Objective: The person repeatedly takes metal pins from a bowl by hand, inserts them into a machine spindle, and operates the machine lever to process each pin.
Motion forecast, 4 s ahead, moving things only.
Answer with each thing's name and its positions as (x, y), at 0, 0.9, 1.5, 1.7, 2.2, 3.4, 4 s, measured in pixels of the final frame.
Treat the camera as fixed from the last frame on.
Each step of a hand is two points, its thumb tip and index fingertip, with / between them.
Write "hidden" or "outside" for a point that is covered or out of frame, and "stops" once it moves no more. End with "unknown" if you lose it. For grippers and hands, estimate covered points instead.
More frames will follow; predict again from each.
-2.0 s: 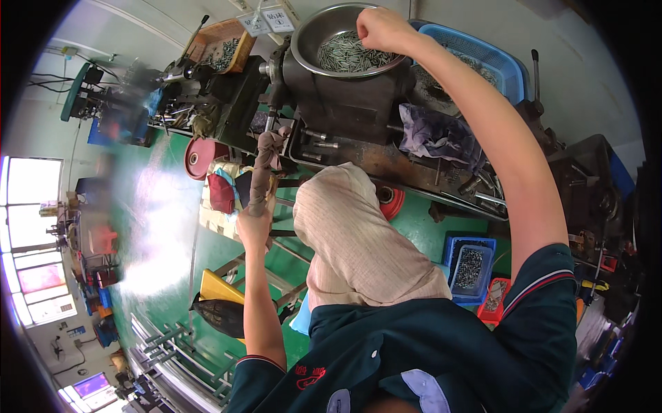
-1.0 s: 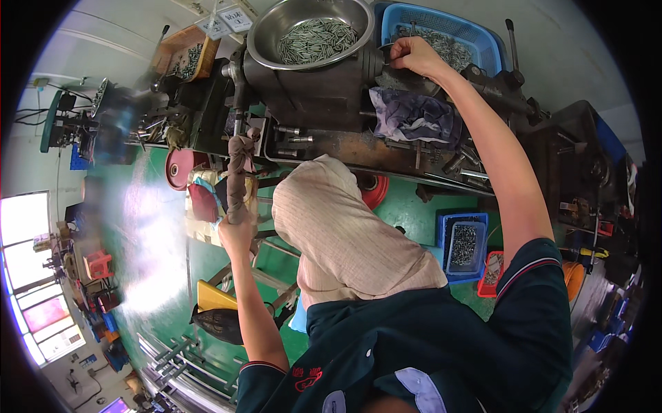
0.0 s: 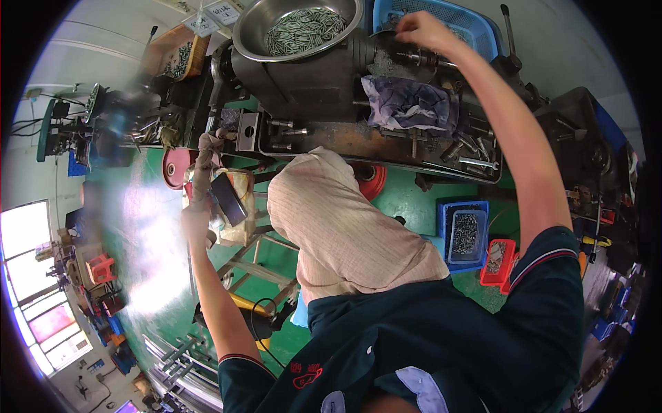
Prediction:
cloth-wrapped lever: (204, 165) (207, 161) (206, 163) (207, 161) (224, 163) (234, 164) (232, 164)
metal lever with black grip: (508, 30) (539, 93) (538, 87) (547, 64) (513, 30) stops
left hand: (205, 204)/(202, 207) (208, 203)/(205, 207) (206, 203)/(202, 208) (205, 203)/(201, 207) (231, 205)/(227, 209) (241, 206)/(237, 210) (241, 205)/(236, 209)
right hand: (404, 35)/(406, 31) (550, 110)/(564, 119) (549, 101)/(562, 105) (501, 46)/(507, 39) (388, 53)/(389, 49) (316, 31)/(319, 20) (391, 50)/(390, 42)

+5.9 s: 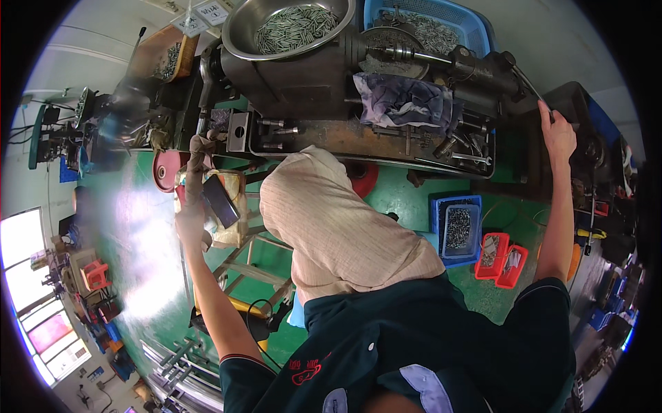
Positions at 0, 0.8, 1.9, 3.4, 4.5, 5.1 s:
cloth-wrapped lever: (195, 165) (196, 165) (225, 165) (219, 168) (191, 173) (192, 168)
metal lever with black grip: (530, 86) (535, 78) (500, 23) (500, 23) (500, 23) (530, 86)
left hand: (198, 207)/(195, 211) (198, 206)/(195, 211) (232, 209)/(228, 213) (232, 209)/(228, 216) (198, 204)/(194, 208) (197, 207)/(194, 210)
right hand: (540, 104)/(554, 112) (540, 82)/(553, 83) outside (374, 49)/(379, 47) (438, 16)/(442, 15) (543, 104)/(554, 114)

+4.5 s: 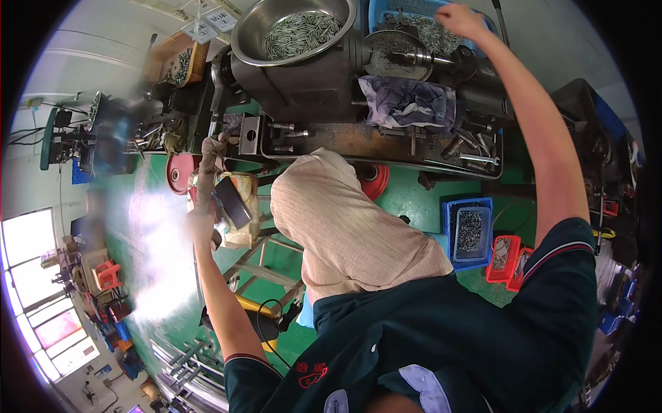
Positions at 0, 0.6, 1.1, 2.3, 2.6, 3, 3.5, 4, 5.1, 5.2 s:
cloth-wrapped lever: (207, 169) (209, 165) (213, 162) (230, 167) (239, 165) (240, 164) (238, 164) (236, 166) (209, 165) (208, 167)
metal lever with black grip: (501, 21) (541, 87) (543, 89) (510, 24) stops
small metal pin: hidden hidden hidden hidden hidden hidden outside (384, 50) hidden hidden
left hand: (213, 201)/(209, 204) (212, 203)/(209, 206) (213, 201)/(209, 205) (238, 209)/(235, 211) (248, 207)/(243, 210) (249, 205)/(244, 209) (247, 206)/(244, 207) (246, 206)/(243, 210) (213, 199)/(211, 206) (214, 197)/(212, 204)
right hand: (449, 17)/(453, 16) (554, 106)/(565, 115) (554, 107)/(566, 117) (386, 52)/(386, 48) (417, 22)/(423, 15) (313, 20)/(318, 13) outside (391, 53)/(392, 50) (445, 24)/(438, 19) (468, 16)/(476, 17)

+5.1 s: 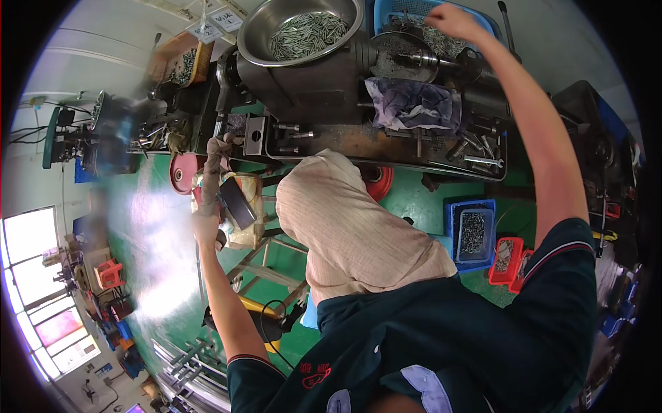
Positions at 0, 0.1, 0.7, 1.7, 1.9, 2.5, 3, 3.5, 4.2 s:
cloth-wrapped lever: (211, 170) (210, 172) (211, 171) (214, 167) (211, 171) (239, 170) stops
metal lever with black grip: (507, 27) (507, 27) (536, 86) (540, 71) (509, 26) stops
small metal pin: hidden hidden hidden hidden hidden hidden hidden (313, 12) (380, 54)
left hand: (215, 204)/(213, 211) (216, 202)/(214, 209) (215, 209)/(212, 213) (217, 207)/(214, 209) (216, 208)/(213, 211) (252, 211)/(248, 215) stops
right hand: (442, 26)/(435, 22) (464, 18)/(472, 19) (550, 106)/(563, 112) (542, 70)/(555, 69) (442, 38)/(445, 31) (391, 55)/(391, 51) (319, 30)/(316, 27) (319, 12)/(323, 9) (385, 57)/(387, 48)

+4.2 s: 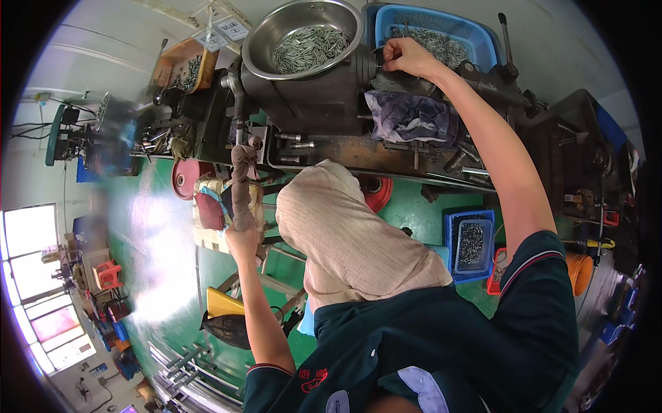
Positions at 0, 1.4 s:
cloth-wrapped lever: (240, 178) (214, 176)
metal lever with black grip: (506, 38) (534, 85)
left hand: (250, 219)/(247, 221) (217, 213)/(216, 217)
right hand: (385, 69)/(388, 60) (544, 92)/(555, 93)

